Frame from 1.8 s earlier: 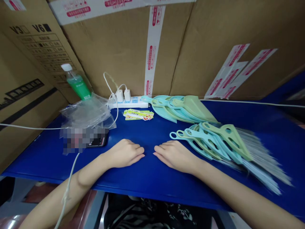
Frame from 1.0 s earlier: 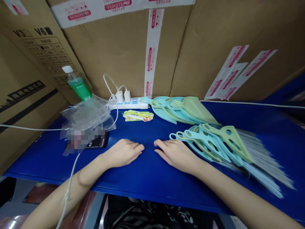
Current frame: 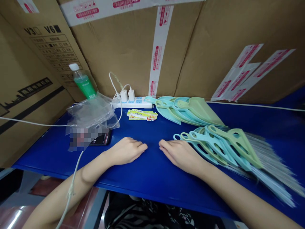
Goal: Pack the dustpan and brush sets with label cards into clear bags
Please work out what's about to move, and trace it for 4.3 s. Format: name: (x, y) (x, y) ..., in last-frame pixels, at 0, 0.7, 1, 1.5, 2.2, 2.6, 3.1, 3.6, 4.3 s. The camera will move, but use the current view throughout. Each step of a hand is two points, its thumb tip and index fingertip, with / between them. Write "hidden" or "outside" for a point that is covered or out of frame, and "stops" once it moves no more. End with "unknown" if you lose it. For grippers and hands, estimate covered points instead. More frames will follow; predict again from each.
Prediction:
green dustpan: (200, 109) (200, 109) (200, 109) (200, 109) (200, 109) (200, 109) (200, 109) (200, 109) (207, 112)
left hand: (146, 149)/(142, 152) (146, 149)/(142, 152) (146, 150)/(142, 152) (146, 149)/(142, 151) (146, 149)/(142, 152) (146, 149)/(142, 152) (146, 150)/(142, 151) (148, 150)/(143, 152) (192, 114)/(194, 109)
right hand: (160, 146)/(161, 151) (161, 146)/(162, 151) (162, 146)/(163, 150) (162, 147)/(164, 150) (163, 146)/(164, 149) (164, 146)/(164, 149) (164, 146)/(164, 149) (166, 146)/(164, 148) (208, 162)/(196, 161)

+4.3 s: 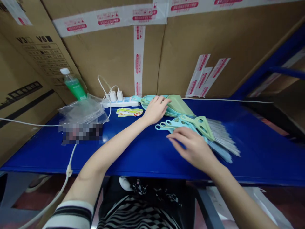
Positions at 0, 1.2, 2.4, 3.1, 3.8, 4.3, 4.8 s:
green dustpan: (176, 105) (138, 124) (142, 140) (143, 140) (142, 140) (139, 140) (139, 141)
green hand brush: (207, 128) (196, 122) (142, 141) (142, 142) (141, 141) (138, 141) (138, 142)
left hand: (165, 106)/(168, 103) (128, 138)/(133, 138) (124, 133)/(129, 135) (126, 135)/(131, 134) (125, 135)/(129, 133) (123, 134)/(127, 132) (123, 134)/(128, 131)
right hand: (171, 136)/(166, 138) (186, 123)/(188, 128) (139, 146)/(132, 132) (138, 150)/(131, 133) (137, 149)/(129, 132) (133, 150)/(127, 133) (136, 147)/(132, 131)

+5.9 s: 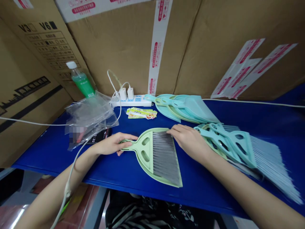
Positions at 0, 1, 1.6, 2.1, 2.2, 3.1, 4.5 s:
colorful label card: (143, 113) (140, 113) (166, 145) (167, 154) stops
right hand: (173, 132)/(168, 136) (156, 115)/(154, 118) (165, 158)/(160, 139) (169, 176)/(159, 141) (166, 170)/(158, 137) (163, 163)/(156, 137) (175, 139)/(166, 134)

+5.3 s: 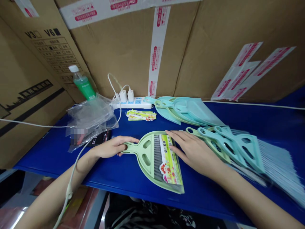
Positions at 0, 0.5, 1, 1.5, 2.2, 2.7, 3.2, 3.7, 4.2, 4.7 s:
colorful label card: (169, 160) (169, 154) (171, 154) (170, 154) (170, 154) (167, 154) (168, 158) (169, 161) (168, 161) (167, 159)
clear plastic bag: hidden hidden (91, 115) (91, 115) (92, 116) (105, 119) (112, 124) stops
left hand: (130, 149)/(141, 143) (131, 146)/(140, 139) (129, 144)/(140, 140) (112, 126)/(121, 122) (110, 122)/(113, 116) (114, 133)/(120, 135) (123, 143)/(131, 141) (131, 147)/(135, 142) stops
right hand: (170, 144)/(163, 133) (170, 143)/(164, 135) (174, 139)/(166, 132) (186, 135)/(172, 133) (167, 139)/(161, 129) (166, 138)/(161, 127) (171, 132)/(166, 133) (173, 132)/(170, 137) (167, 150)/(164, 131) (169, 149)/(163, 138)

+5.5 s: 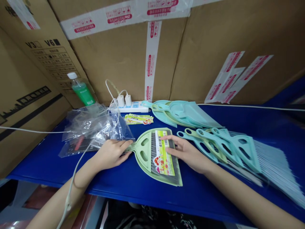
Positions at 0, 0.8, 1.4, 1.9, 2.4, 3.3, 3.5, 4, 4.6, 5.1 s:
green dustpan: (155, 155) (172, 143) (172, 144) (170, 145) (165, 146) (158, 148) (160, 145) (156, 151) (154, 153) (151, 153)
green hand brush: (152, 151) (166, 140) (167, 143) (165, 144) (161, 143) (154, 144) (156, 142) (153, 146) (151, 149) (147, 149)
colorful label card: (163, 153) (181, 142) (180, 144) (179, 145) (175, 145) (166, 146) (168, 145) (166, 150) (162, 152) (158, 151)
clear plastic bag: (109, 130) (122, 142) (120, 142) (120, 142) (118, 139) (132, 148) (132, 146) (139, 153) stops
left hand: (130, 150)/(133, 143) (137, 166)/(139, 162) (133, 152)/(126, 155) (130, 148)/(128, 147) (126, 143)/(129, 143) (115, 134)/(120, 133) (111, 133)/(112, 139) (120, 138)/(124, 141) (120, 140)/(124, 141) (117, 139)/(120, 142)
right hand: (164, 148)/(158, 140) (181, 136)/(173, 127) (178, 138)/(172, 130) (176, 140)/(169, 129) (173, 140)/(166, 129) (167, 142)/(161, 132) (170, 139)/(164, 131) (168, 144)/(161, 133) (164, 148)/(158, 138) (164, 144)/(163, 141)

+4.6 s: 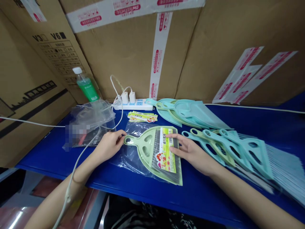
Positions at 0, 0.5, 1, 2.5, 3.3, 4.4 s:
green dustpan: (157, 151) (154, 151) (147, 150) (139, 148) (143, 147) (154, 140)
green hand brush: (154, 148) (150, 147) (143, 146) (136, 144) (141, 142) (154, 135)
colorful label card: (166, 151) (162, 150) (155, 148) (147, 147) (151, 149) (154, 147)
clear plastic bag: (144, 152) (143, 152) (142, 153) (144, 152) (150, 155) (154, 150)
left hand: (123, 137)/(127, 138) (120, 136)/(123, 139) (114, 134)/(118, 135) (111, 131)/(114, 132) (140, 170)/(149, 176) (128, 146)/(134, 149)
right hand: (168, 147)/(162, 137) (169, 143)/(167, 140) (167, 146)/(162, 140) (166, 151)/(163, 137) (173, 144)/(165, 137) (178, 160)/(176, 164)

